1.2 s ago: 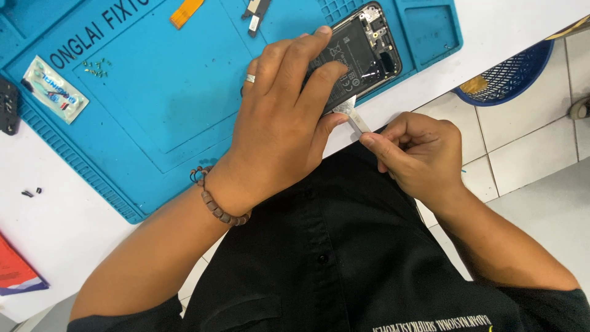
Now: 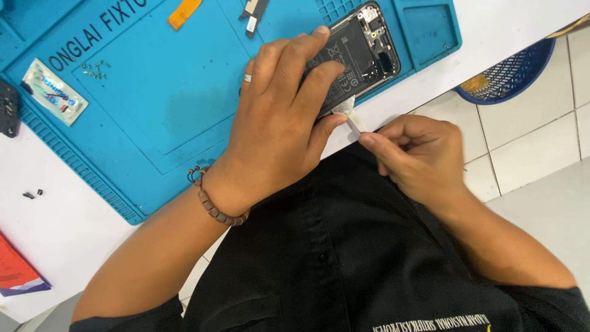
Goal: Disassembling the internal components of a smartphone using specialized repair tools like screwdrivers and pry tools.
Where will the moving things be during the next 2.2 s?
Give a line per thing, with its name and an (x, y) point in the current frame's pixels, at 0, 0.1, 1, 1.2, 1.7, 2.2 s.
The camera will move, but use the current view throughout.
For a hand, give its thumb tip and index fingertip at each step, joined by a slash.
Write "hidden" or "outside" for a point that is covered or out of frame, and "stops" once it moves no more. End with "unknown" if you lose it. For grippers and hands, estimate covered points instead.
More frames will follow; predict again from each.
right hand: (364, 133)/(374, 147) (371, 139)/(377, 144) (368, 133)/(386, 142) (367, 130)/(386, 145) (365, 128)/(379, 150) (373, 129)/(384, 144)

